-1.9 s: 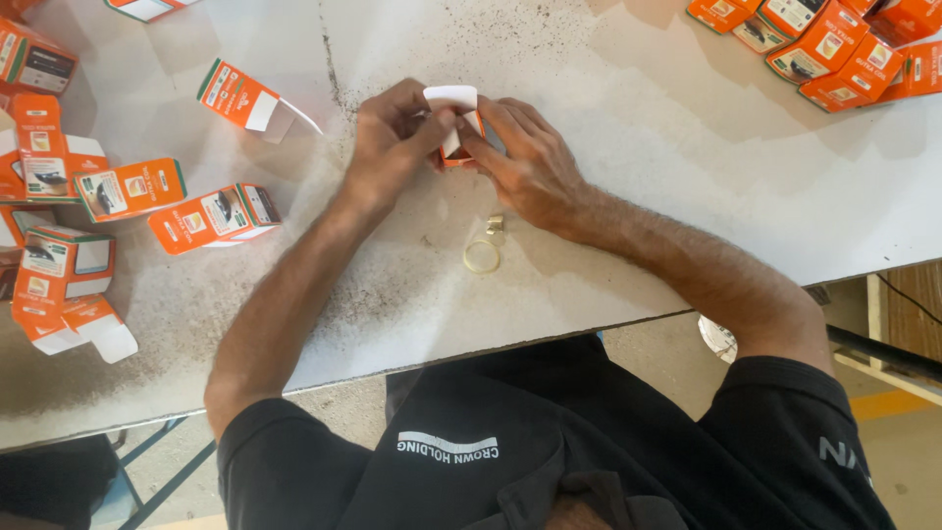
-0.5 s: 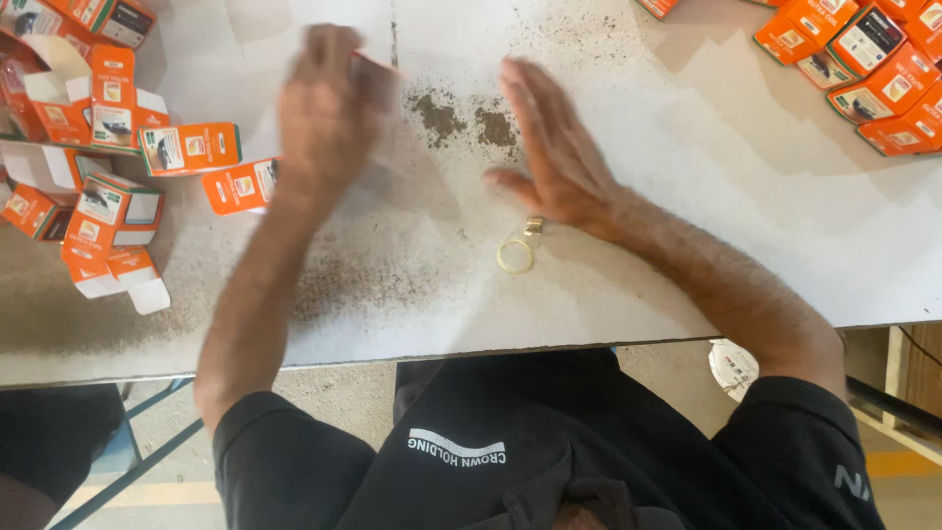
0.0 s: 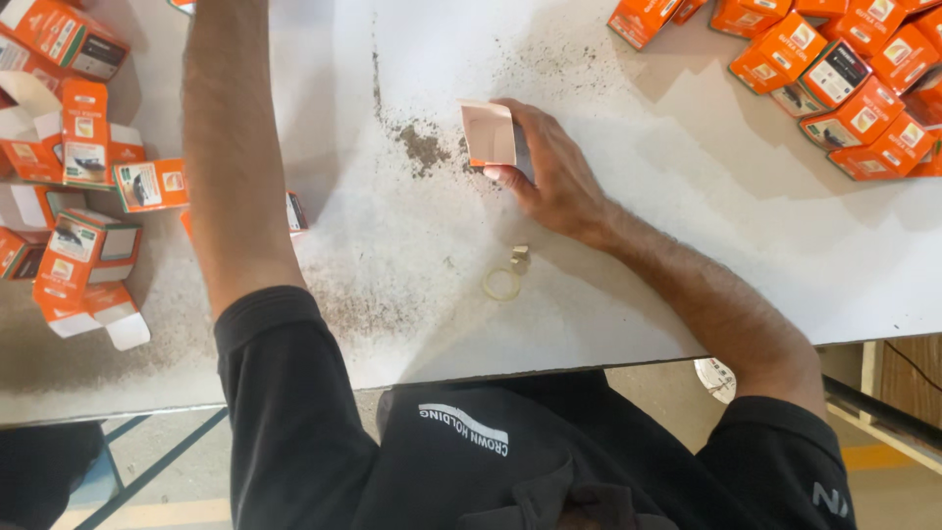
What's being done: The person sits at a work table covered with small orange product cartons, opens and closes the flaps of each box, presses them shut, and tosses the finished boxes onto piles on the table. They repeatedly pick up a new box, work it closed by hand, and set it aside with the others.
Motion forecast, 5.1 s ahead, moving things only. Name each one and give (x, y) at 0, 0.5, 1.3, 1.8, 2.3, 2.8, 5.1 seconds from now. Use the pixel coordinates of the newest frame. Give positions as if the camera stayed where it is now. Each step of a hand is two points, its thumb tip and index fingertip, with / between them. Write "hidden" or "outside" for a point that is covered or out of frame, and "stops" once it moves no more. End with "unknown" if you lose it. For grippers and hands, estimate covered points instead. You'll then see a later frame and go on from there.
orange carton: (490, 135) (493, 161) (488, 168) (484, 169) (481, 163) (481, 169) hidden
orange and green plastic pouch: hidden (362, 48) (484, 170) (486, 172) (481, 161) hidden hidden
right hand: (487, 171)/(500, 104) (485, 199)/(495, 139) (487, 202)/(492, 144) (484, 207)/(492, 142) (491, 197)/(516, 135) (495, 195)/(489, 159) (492, 158)/(510, 93)

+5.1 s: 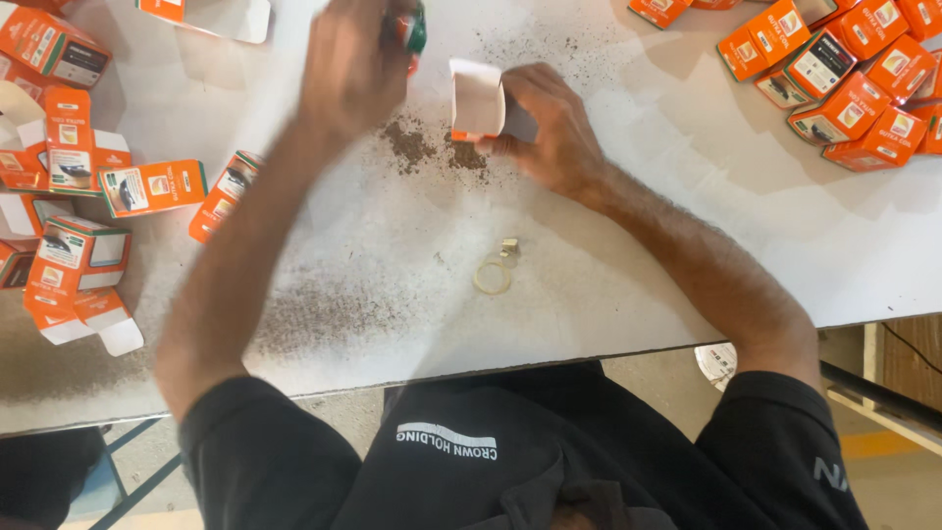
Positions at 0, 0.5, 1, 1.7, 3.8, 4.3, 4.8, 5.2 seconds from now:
orange carton: (478, 103) (473, 145) (460, 147) (467, 154) hidden hidden hidden hidden
orange carton: (225, 196) (225, 196) (225, 196) (225, 196) (431, 43) (413, 133) (398, 197) (424, 190)
orange and green plastic pouch: hidden hidden hidden hidden hidden (388, 97) (482, 145) (476, 148)
right hand: (476, 150)/(491, 84) (482, 189)/(474, 129) (466, 188)/(480, 118) (468, 184)/(486, 149) (456, 141)/(468, 77) (471, 162)/(475, 108) (470, 163)/(469, 118) (472, 174)/(469, 117)

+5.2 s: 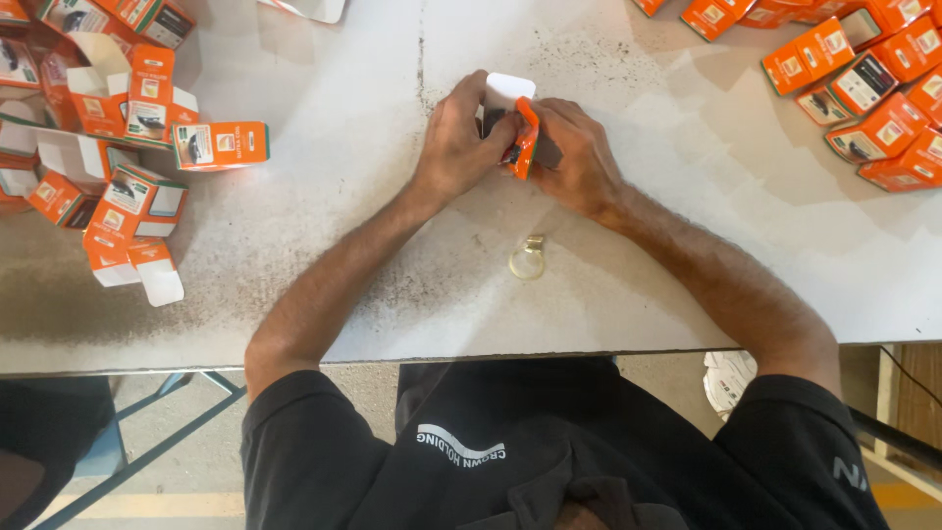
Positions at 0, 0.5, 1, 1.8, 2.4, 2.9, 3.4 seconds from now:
orange carton: (512, 130) (510, 123) (501, 124) (500, 141) (505, 142) (522, 152) (521, 151)
orange and green plastic pouch: (521, 138) (510, 133) (500, 128) hidden hidden hidden hidden
left hand: (517, 114)/(495, 82) (513, 144)/(519, 119) (500, 114)/(495, 110) (490, 132)/(492, 120) (499, 157)/(492, 149) (504, 171)/(488, 172) (501, 172)/(498, 161)
right hand: (515, 163)/(519, 107) (511, 168)/(518, 115) (503, 169)/(531, 98) (497, 169)/(511, 140) (500, 173)/(530, 129) (506, 178)/(518, 114) (502, 180)/(519, 111)

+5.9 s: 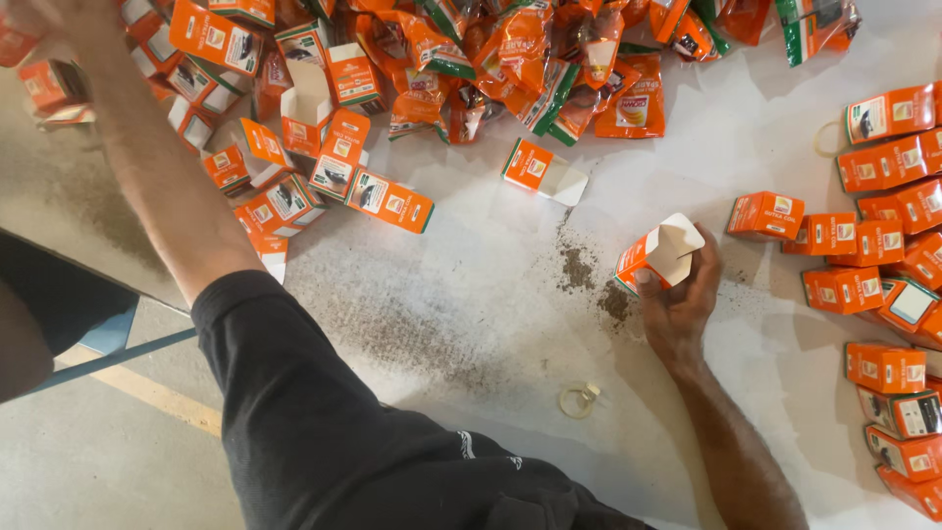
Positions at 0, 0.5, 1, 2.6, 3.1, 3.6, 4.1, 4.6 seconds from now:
orange carton: (658, 256) (657, 253) (663, 261) (644, 234) (597, 342) (592, 358) (581, 377) (585, 375)
orange and green plastic pouch: hidden hidden hidden hidden hidden (553, 182) (583, 380) (578, 374)
right hand: (640, 272)/(697, 228) (639, 272)/(696, 230) (645, 287)/(699, 241) (614, 259)/(663, 217) (577, 355)/(622, 322) (579, 376)/(611, 341) (569, 391)/(595, 356) (566, 394)/(599, 356)

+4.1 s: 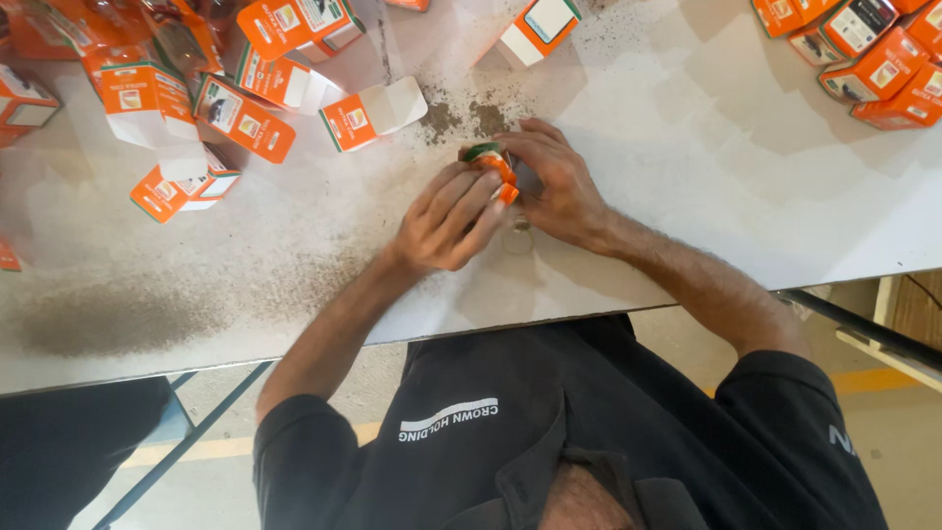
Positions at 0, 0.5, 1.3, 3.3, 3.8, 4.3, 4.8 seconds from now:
orange carton: (497, 174) (491, 166) (484, 170) (707, 10) stops
orange carton: (539, 28) (539, 28) (539, 28) (487, 146) (488, 151) (475, 156) (473, 152)
orange and green plastic pouch: hidden hidden hidden (308, 53) (489, 172) (474, 151) (469, 154)
left hand: (494, 204)/(487, 207) (482, 176)/(476, 144) (471, 162)/(472, 148) (366, 70)/(338, 46) (482, 182)/(478, 149) (467, 153)/(448, 119) (453, 158)/(467, 131)
right hand: (503, 197)/(495, 143) (498, 200)/(493, 138) (502, 190)/(490, 153) (493, 177)/(497, 120) (495, 176)/(493, 124) (484, 188)/(492, 126) (488, 178)/(483, 141)

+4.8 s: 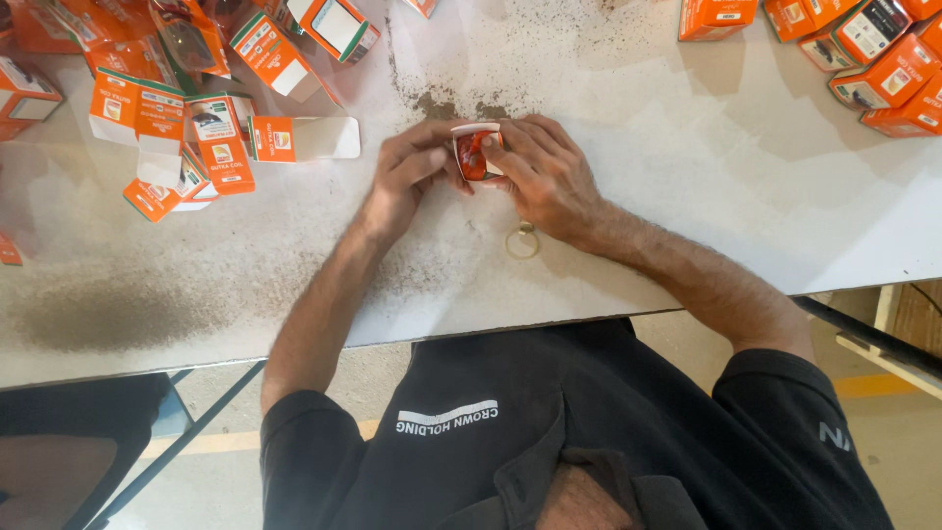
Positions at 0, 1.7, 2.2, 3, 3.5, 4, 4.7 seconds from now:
orange carton: (478, 155) (720, 10) stops
orange carton: hidden (490, 117) (501, 128) (481, 134) (480, 132) (486, 147) (518, 102)
orange and green plastic pouch: hidden hidden (386, 77) (482, 134) (475, 135) hidden hidden
left hand: (458, 161)/(473, 133) (319, 34)/outside (369, 110)/(373, 70) (474, 132)/(456, 97) (457, 132)/(472, 118) (493, 181)/(485, 137) (481, 132)/(469, 103)
right hand: (492, 180)/(489, 144) (489, 148)/(497, 79) (497, 162)/(507, 101) (493, 171)/(501, 104) (501, 153)/(484, 112) (496, 162)/(525, 128) (523, 125)/(546, 80)

